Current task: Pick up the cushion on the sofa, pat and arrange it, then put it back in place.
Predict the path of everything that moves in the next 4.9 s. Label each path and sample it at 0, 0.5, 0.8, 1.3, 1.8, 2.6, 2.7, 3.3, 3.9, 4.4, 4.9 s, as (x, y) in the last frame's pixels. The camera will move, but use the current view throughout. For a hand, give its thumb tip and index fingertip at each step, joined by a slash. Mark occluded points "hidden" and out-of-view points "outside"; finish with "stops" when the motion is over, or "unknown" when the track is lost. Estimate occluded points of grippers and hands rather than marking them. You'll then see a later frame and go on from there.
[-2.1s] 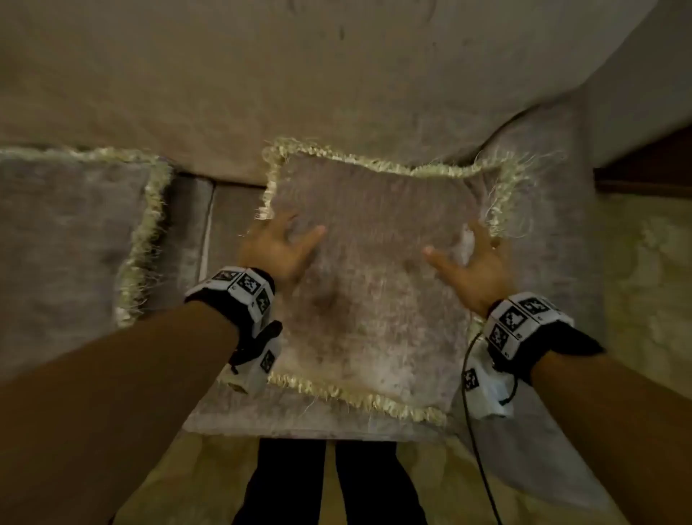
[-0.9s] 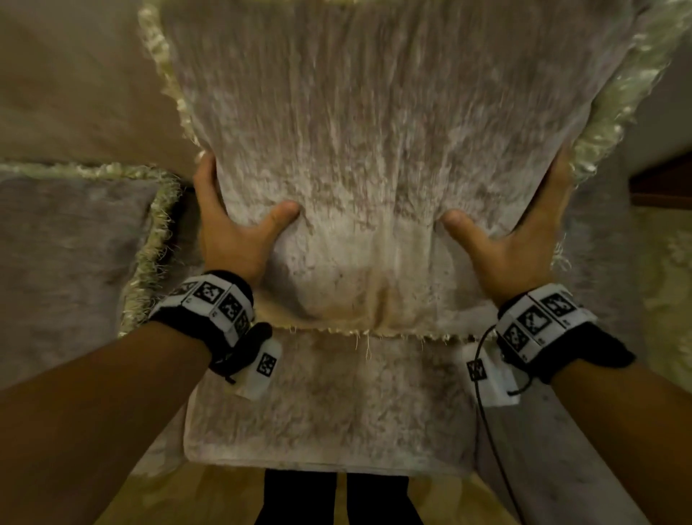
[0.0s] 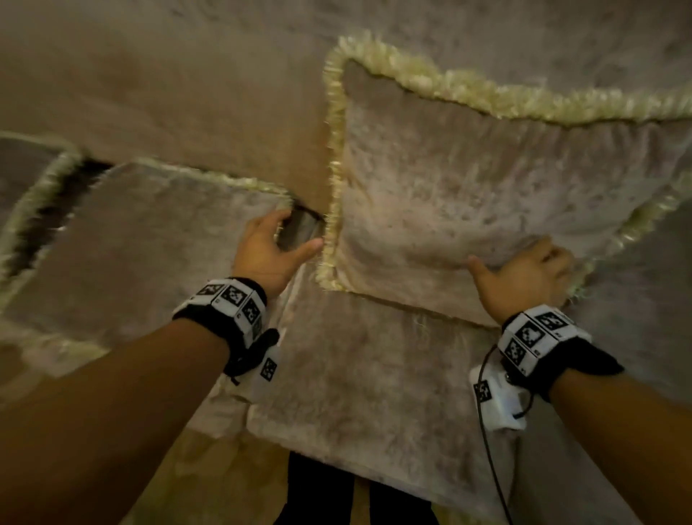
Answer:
taupe velvet fringed cushion: (151, 254) (151, 254) (151, 254) (168, 266) (158, 264) (171, 136) (163, 134) (47, 171) stops
taupe velvet fringed cushion: (22, 189) (22, 189) (22, 189) (22, 189) (22, 189) (22, 189) (22, 189) (22, 189) (22, 189) (22, 189) outside
left hand: (320, 236)/(289, 209) (85, 228)/(79, 217) (38, 210)/(42, 199) (79, 211)/(77, 185) (88, 214)/(86, 178) (93, 153)/(48, 100) (82, 150)/(41, 95) outside outside outside outside
right hand: (469, 258)/(542, 242) (219, 229)/(279, 212) (145, 223)/(209, 213) (155, 233)/(202, 205) (146, 226)/(202, 198) (150, 157)/(195, 110) (149, 156)/(191, 110) (83, 190)/(142, 185) outside outside outside

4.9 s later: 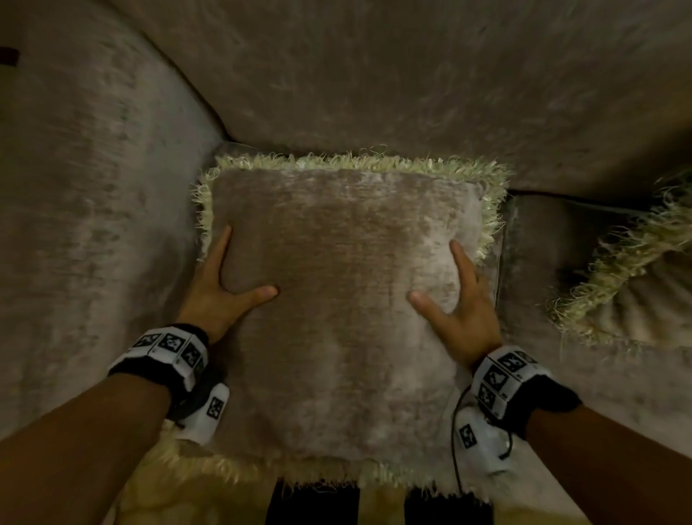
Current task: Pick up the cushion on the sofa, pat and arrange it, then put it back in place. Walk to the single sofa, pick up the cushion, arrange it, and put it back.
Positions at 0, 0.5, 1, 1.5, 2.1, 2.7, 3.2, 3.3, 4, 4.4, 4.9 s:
taupe velvet fringed cushion: (341, 314) (363, 168) (407, 81) (382, 77) (382, 77) hidden hidden hidden hidden hidden hidden
left hand: (275, 286)/(228, 220) (259, 195)/(175, 107) (303, 132)/(219, 49) (241, 158)/(184, 86) unknown
right hand: (413, 288)/(455, 235) (497, 214)/(587, 144) (516, 155)/(597, 128) (540, 141)/(640, 101) unknown

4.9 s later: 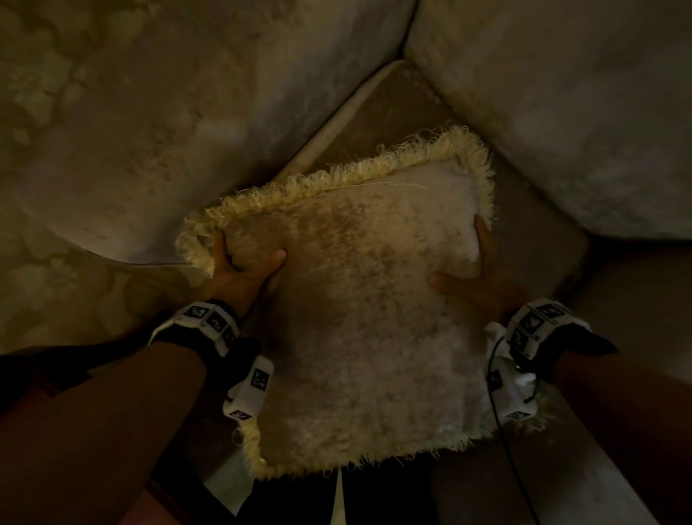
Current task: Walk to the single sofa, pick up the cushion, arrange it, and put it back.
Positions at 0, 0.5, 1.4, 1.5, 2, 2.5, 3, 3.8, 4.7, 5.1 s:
taupe velvet fringed cushion: (362, 314) (499, 156) (580, 109) (566, 118) (543, 126) (543, 126) (543, 126) (543, 126) (582, 109) (582, 104)
left hand: (283, 251)/(218, 227) (443, 86)/outside outside outside outside unknown
right hand: (431, 276)/(479, 213) outside outside outside outside unknown

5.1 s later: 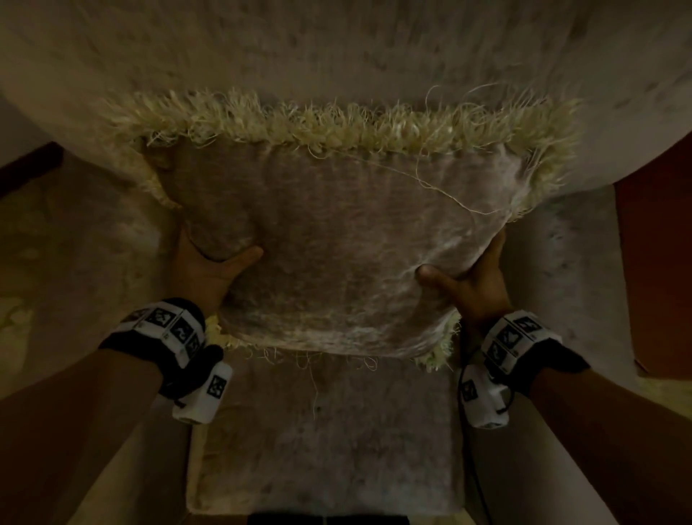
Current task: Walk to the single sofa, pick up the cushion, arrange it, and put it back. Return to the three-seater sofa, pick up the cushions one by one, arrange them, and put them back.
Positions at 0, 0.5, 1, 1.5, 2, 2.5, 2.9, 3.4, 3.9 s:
taupe velvet fringed cushion: (341, 238) (345, 259) (334, 261) (341, 294) (341, 294) hidden hidden hidden hidden
left hand: (260, 247)/(207, 211) (248, 291)/(220, 278) (264, 280)/(221, 269) (324, 269)/(303, 238) unknown
right hand: (420, 266)/(485, 212) (426, 237)/(485, 143) (405, 240)/(459, 157) (509, 308)/(539, 256) unknown

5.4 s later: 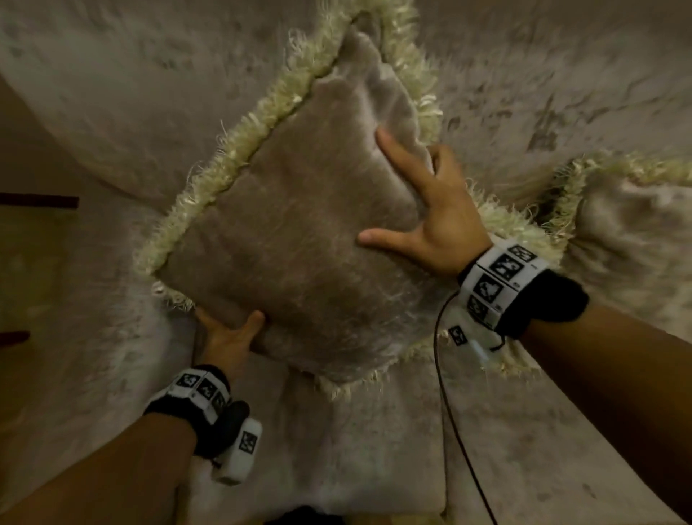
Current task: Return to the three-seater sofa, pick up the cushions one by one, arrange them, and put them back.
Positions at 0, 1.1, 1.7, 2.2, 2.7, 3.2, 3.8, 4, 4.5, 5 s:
taupe velvet fringed cushion: (627, 249) (627, 249) (627, 249) (627, 249) (651, 268) (683, 262) (682, 236) outside outside outside
taupe velvet fringed cushion: (319, 222) (333, 254) stops
left hand: (256, 308)/(199, 300) (523, 289)/(448, 241) outside outside (670, 274)/(615, 206) (677, 279)/(605, 230) (625, 295)/(549, 264) (672, 291)/(588, 262) outside outside
right hand: (360, 231)/(386, 132) outside outside outside outside outside outside outside outside outside

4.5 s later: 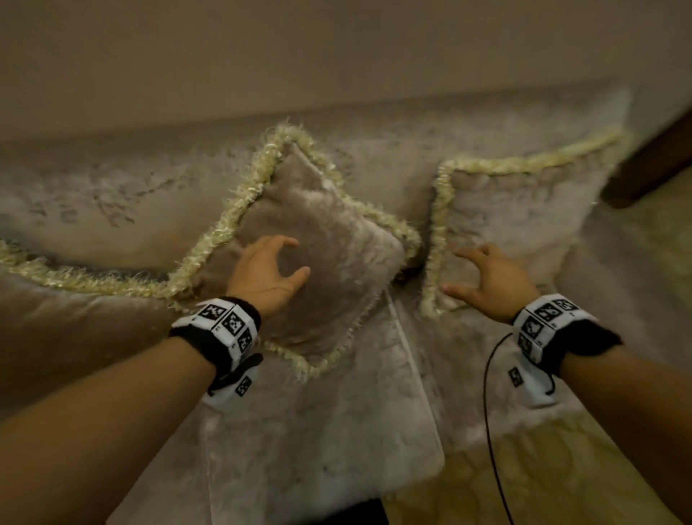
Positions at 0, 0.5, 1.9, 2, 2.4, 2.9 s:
taupe velvet fringed cushion: (514, 222) (514, 222) (514, 222) (514, 222) (490, 223) (512, 208)
left hand: (309, 267)/(297, 246) (497, 311)/(485, 281) (520, 212)/(472, 203) (510, 215)/(458, 206) (504, 219)/(463, 210) (521, 226)/(487, 238)
right hand: (440, 285)/(453, 252) (667, 369)/(679, 322) (594, 220)/(603, 197) (580, 221)/(596, 201) (562, 222)/(567, 203) (590, 186)/(591, 153)

